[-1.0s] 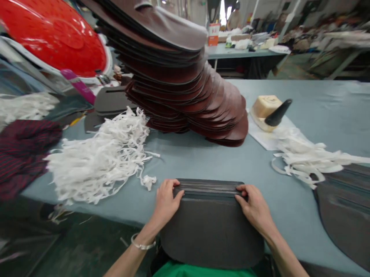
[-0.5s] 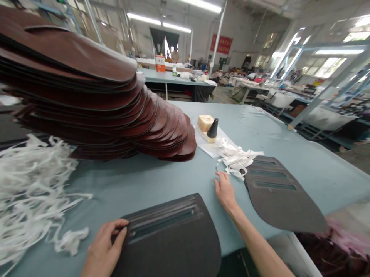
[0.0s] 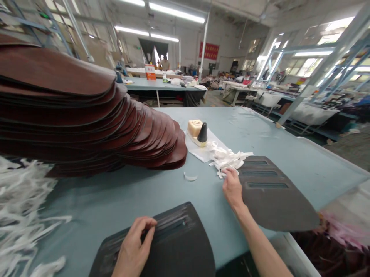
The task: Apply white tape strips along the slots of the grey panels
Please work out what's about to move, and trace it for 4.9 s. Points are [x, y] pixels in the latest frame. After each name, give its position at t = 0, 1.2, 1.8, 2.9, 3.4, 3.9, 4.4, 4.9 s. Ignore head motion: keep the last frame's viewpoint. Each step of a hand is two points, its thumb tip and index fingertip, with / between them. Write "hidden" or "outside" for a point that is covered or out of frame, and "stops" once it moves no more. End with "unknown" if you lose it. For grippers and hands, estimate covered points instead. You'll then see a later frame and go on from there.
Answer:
grey slotted panel: [159, 246] [159, 246] [159, 246] [159, 246] [159, 246] [159, 246] [159, 246] outside
bunch of wide white tape strips: [227, 159] [204, 165] stops
wide white tape strip: hidden [193, 190] [206, 211] [128, 255] [134, 230] [136, 225] [138, 224] [126, 229]
left hand: [154, 227]/[154, 226] [189, 197]/[190, 204] [205, 224]/[208, 231] [107, 258]/[112, 263] [102, 244]/[103, 251] [106, 240]/[103, 251] [107, 240]/[103, 249] [113, 252]/[121, 231]
right hand: [226, 179]/[220, 172] [208, 176]/[200, 171] [210, 159]/[211, 156] [176, 228]/[178, 234] [181, 209]/[186, 212] [183, 206]/[187, 210] [184, 206]/[186, 209] [162, 223]/[157, 223]

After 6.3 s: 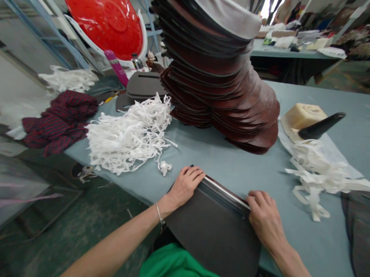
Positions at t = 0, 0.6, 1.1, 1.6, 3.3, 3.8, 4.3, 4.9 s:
grey slotted panel: [214, 227] [222, 226] stops
wide white tape strip: [223, 190] [218, 184] [228, 188] stops
narrow white tape strip: [165, 167] [165, 167] [165, 167] [186, 157] hidden hidden [221, 204] [222, 204]
left hand: [198, 180]/[207, 174] [195, 178]/[200, 175] [163, 173]/[163, 161] [151, 153]/[157, 152] [173, 145]/[181, 143] unknown
right hand: [250, 204]/[241, 198] [224, 190]/[223, 189] [170, 167]/[168, 168] [209, 158]/[211, 163] unknown

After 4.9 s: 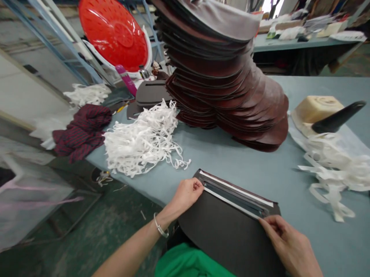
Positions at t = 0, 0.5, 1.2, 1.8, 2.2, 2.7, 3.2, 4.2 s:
grey slotted panel: [231, 231] [231, 231] [231, 231] [231, 231] [231, 231] [228, 218] [224, 213] [223, 205]
narrow white tape strip: [231, 203] [234, 202] [237, 200] [238, 200] [234, 194] [231, 196] [226, 189] [226, 189]
left hand: [201, 187]/[203, 191] [198, 187]/[201, 189] [202, 188]/[205, 188] [213, 208]/[219, 194] [219, 208]/[226, 194] [215, 201]/[220, 189] [198, 169]/[195, 156] [203, 179]/[211, 168]
right hand: [261, 220]/[264, 226] [265, 220]/[265, 224] [268, 217]/[267, 224] [269, 220]/[268, 225] [245, 216]/[234, 201] [249, 208]/[242, 209] [236, 196]/[234, 192] [208, 174]/[207, 169]

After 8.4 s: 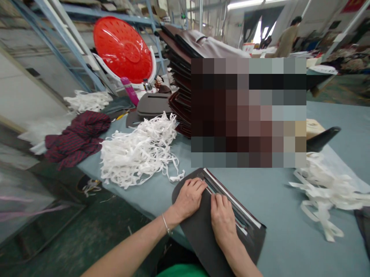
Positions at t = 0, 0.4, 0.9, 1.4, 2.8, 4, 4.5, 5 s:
grey slotted panel: [217, 223] [217, 223] [220, 216] [233, 203] [216, 191] stops
narrow white tape strip: hidden hidden [172, 176] [174, 177] [219, 218] [226, 221] [228, 210] [217, 216]
left hand: [203, 192]/[210, 187] [202, 193]/[208, 187] [170, 179]/[175, 176] [172, 179]/[174, 178] [217, 201]/[218, 201] [222, 222]/[224, 227] [209, 209]/[208, 214] [193, 200]/[193, 206]
right hand: [217, 204]/[212, 195] [241, 235]/[236, 230] [237, 235]/[238, 223] [215, 217]/[224, 214] [219, 208]/[224, 217] [235, 222]/[233, 209] [249, 210]/[253, 217] [242, 227]/[249, 238]

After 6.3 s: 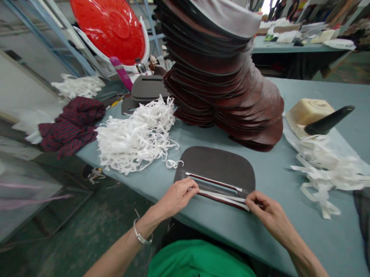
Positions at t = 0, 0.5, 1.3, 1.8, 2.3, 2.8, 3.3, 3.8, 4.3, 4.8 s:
narrow white tape strip: [221, 196] [213, 190] [213, 191] [211, 188] [211, 186] [212, 186] [213, 185] [224, 191] [216, 190] [216, 190]
left hand: [200, 189]/[199, 194] [184, 179]/[185, 182] [184, 179]/[184, 179] [191, 195]/[196, 183] [194, 189]/[200, 180] [196, 193]/[201, 180] [191, 183]/[195, 176] [190, 184]/[192, 172] [192, 183]/[196, 174] [194, 184]/[199, 176]
right hand: [245, 199]/[247, 207] [238, 198]/[238, 200] [237, 196]/[239, 201] [241, 197]/[241, 201] [230, 194]/[222, 186] [221, 192]/[211, 183] [222, 185]/[222, 189] [200, 177]/[193, 175] [234, 206]/[226, 196] [246, 213]/[237, 207]

